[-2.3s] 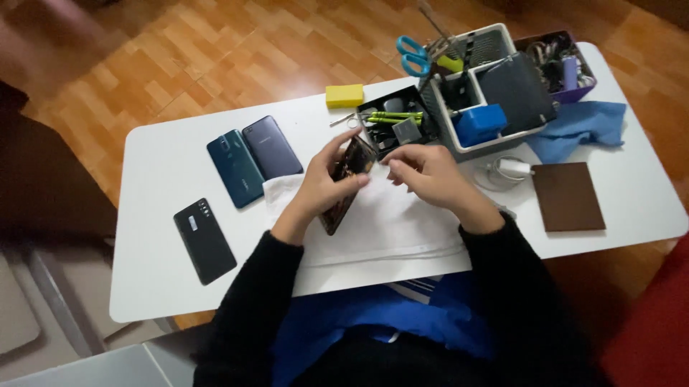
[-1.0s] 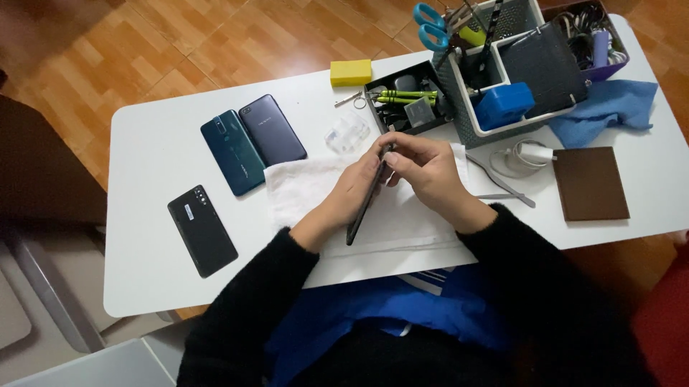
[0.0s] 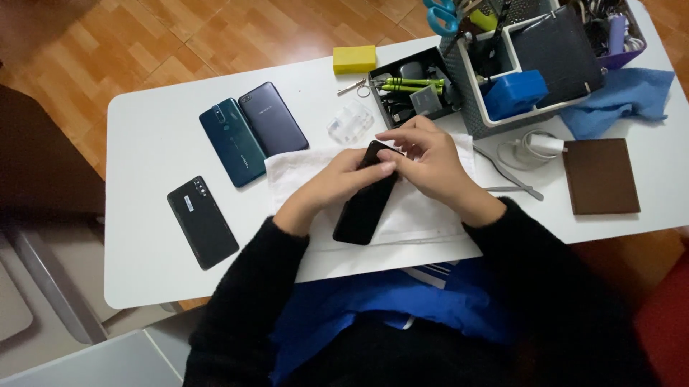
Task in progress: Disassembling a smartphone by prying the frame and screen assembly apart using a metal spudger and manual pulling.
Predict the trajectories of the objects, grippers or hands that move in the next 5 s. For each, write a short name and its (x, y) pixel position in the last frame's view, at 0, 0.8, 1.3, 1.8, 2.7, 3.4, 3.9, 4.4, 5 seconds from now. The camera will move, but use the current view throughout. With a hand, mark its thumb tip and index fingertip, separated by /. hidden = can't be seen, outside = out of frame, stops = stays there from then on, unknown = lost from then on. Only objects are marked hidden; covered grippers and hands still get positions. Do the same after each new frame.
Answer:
black smartphone with its back cover removed: (368, 195) (358, 160) (374, 174) (373, 178) (373, 180) (374, 182) (375, 181) (375, 180) (373, 174)
metal tweezers with a curved spudger end: (498, 168) (498, 168) (498, 168) (509, 158) (441, 188) (433, 187) (434, 189) (435, 185) (441, 188)
left hand: (393, 164)/(398, 167) (378, 158)/(358, 93) (398, 168)/(374, 112) (407, 177)/(366, 105) (407, 182)/(365, 108) (409, 185)/(367, 110) (409, 186)/(368, 114) (412, 185)/(367, 112) (404, 179)/(361, 117)
right hand: (382, 152)/(382, 133) (469, 89)/(455, 91) (508, 150)/(512, 149) (512, 152)/(517, 153) (444, 182)/(446, 183) (434, 184)/(437, 182) (438, 185)/(438, 185) (437, 182)/(437, 185) (443, 187)/(442, 186)

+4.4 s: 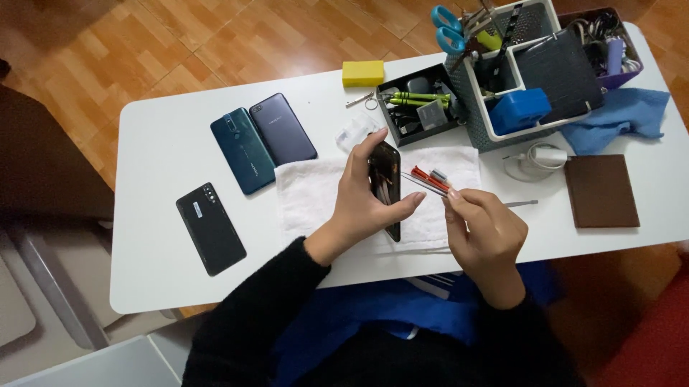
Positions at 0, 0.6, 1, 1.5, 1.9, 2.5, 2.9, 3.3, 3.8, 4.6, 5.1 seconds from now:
black smartphone with its back cover removed: (386, 190) (384, 185) (386, 187) (386, 183) (384, 176) (395, 177) (397, 180) (400, 182) (402, 183) (395, 175) (354, 143)
metal tweezers with a curved spudger end: (452, 197) (457, 200) (454, 199) (457, 198) (462, 200) (469, 209) (471, 209) (466, 214) (465, 221) (454, 211) (462, 216)
left hand: (422, 197)/(380, 125) (414, 190)/(374, 130) (416, 192)/(378, 128) (418, 191)/(379, 130) (408, 184)/(384, 139) (397, 177)/(409, 156) (404, 183)/(413, 160) (402, 182)/(423, 163) (405, 185)/(428, 167) (395, 187)/(419, 149) (365, 167)/(360, 111)
right hand: (446, 194)/(446, 196) (451, 199)/(451, 198) (448, 198)/(448, 196) (451, 197)/(451, 195) (453, 199)/(454, 198) (465, 208)/(466, 209) (465, 207)/(465, 214) (456, 209)/(447, 217) (457, 215)/(456, 226) (448, 205)/(442, 212) (460, 214)/(455, 217)

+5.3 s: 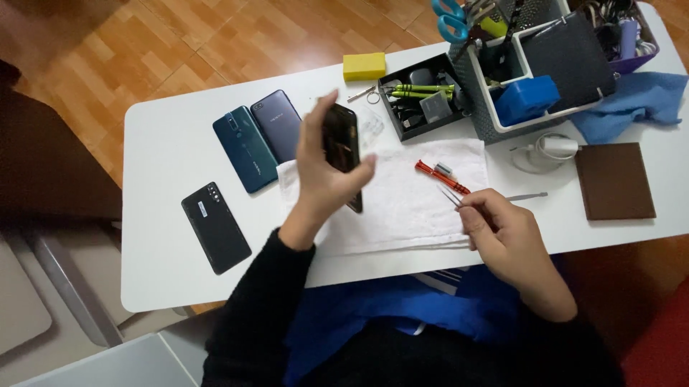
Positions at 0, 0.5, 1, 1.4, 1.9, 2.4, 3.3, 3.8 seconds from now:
black smartphone with its back cover removed: (344, 154) (376, 196) (386, 203) stops
metal tweezers with a curved spudger end: (472, 213) (459, 226) (500, 210) (528, 207) (498, 224) (485, 242) (459, 253) (463, 251)
left hand: (371, 157)/(331, 92) (402, 198)/(384, 124) (413, 209)/(402, 138) (417, 209)/(405, 140) (417, 204)/(401, 138) (420, 210)/(404, 140) (417, 204)/(394, 132) (414, 203)/(390, 130)
right hand: (465, 207)/(459, 212) (445, 221)/(448, 214) (505, 205)/(489, 199) (515, 211)/(501, 191) (449, 227)/(454, 196) (431, 232)/(438, 213) (404, 230)/(410, 223) (412, 236)/(427, 219)

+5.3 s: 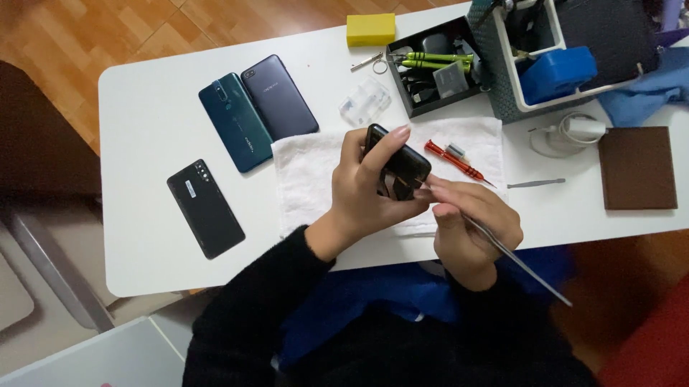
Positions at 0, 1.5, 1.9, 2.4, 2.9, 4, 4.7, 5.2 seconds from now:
black smartphone with its back cover removed: (397, 167) (391, 143) (363, 142) (396, 164) (401, 163) (406, 181) (388, 170) (378, 171)
metal tweezers with a curved spudger end: (491, 236) (483, 192) (514, 186) (490, 224) (487, 229) (513, 195) (456, 174) (435, 172)
left hand: (425, 183)/(401, 129) (412, 153)/(398, 103) (393, 149)/(355, 78) (422, 178)/(404, 109) (423, 179)/(414, 119) (405, 144)/(428, 129) (381, 127)/(403, 126) (375, 127)/(398, 128)
right hand: (435, 206)/(434, 193) (461, 169)/(437, 156) (490, 156)/(453, 158) (435, 172)/(445, 159) (434, 172)/(440, 167) (509, 154)/(491, 134) (433, 158)/(427, 165) (427, 164)/(427, 160)

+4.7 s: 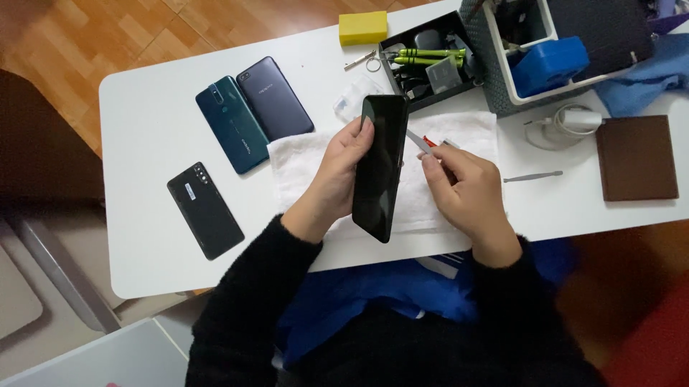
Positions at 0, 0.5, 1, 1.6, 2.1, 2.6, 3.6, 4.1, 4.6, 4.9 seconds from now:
black smartphone with its back cover removed: (380, 167) (370, 167) (382, 171) (387, 173) (378, 165) (370, 157) (370, 156) (382, 166) (388, 171) (395, 177)
metal tweezers with a curved spudger end: (448, 169) (428, 167) (424, 163) stops
left hand: (371, 124)/(394, 123) (365, 124)/(388, 125) (374, 130)/(390, 124) (384, 143)/(393, 128) (376, 136)/(378, 130) (361, 122)/(368, 119) (363, 121)/(367, 108) (383, 136)/(384, 122) (389, 138)/(396, 127) (401, 152)/(404, 138)
right hand: (425, 154)/(420, 161) (421, 160)/(421, 155) (400, 204)/(400, 184) (407, 202)/(403, 192) (393, 209)/(393, 185) (388, 217)/(389, 175) (386, 220)/(387, 170) (391, 207)/(395, 172) (401, 197)/(405, 178) (420, 186)/(430, 164)

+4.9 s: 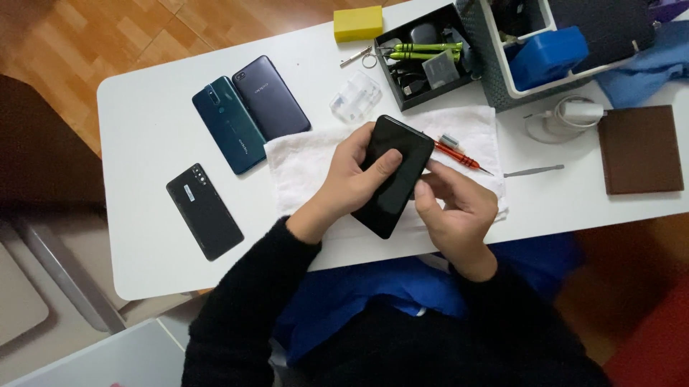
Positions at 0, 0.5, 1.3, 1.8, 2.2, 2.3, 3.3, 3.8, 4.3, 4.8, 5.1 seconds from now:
black smartphone with its back cover removed: (392, 175) (397, 189) (406, 184) (406, 195) (407, 205) (407, 205) (388, 203) (389, 163) (391, 154) (397, 147) (396, 143)
left hand: (397, 149)/(400, 135) (407, 164)/(414, 151) (423, 212)/(416, 132) (400, 219)/(418, 145) (402, 229)/(422, 158) (402, 229)/(424, 159) (388, 220)/(436, 164) (407, 172)/(436, 157) (411, 172)/(438, 163) (396, 169)/(383, 94) (395, 175)/(354, 81)
right hand: (417, 184)/(426, 161) (430, 179)/(444, 133) (452, 172)/(450, 160) (433, 198)/(430, 155) (436, 184)/(423, 164) (437, 185)/(426, 167) (442, 190)/(425, 193) (450, 189)/(430, 165) (439, 193)/(420, 169) (447, 187)/(427, 162) (444, 188)/(429, 160)

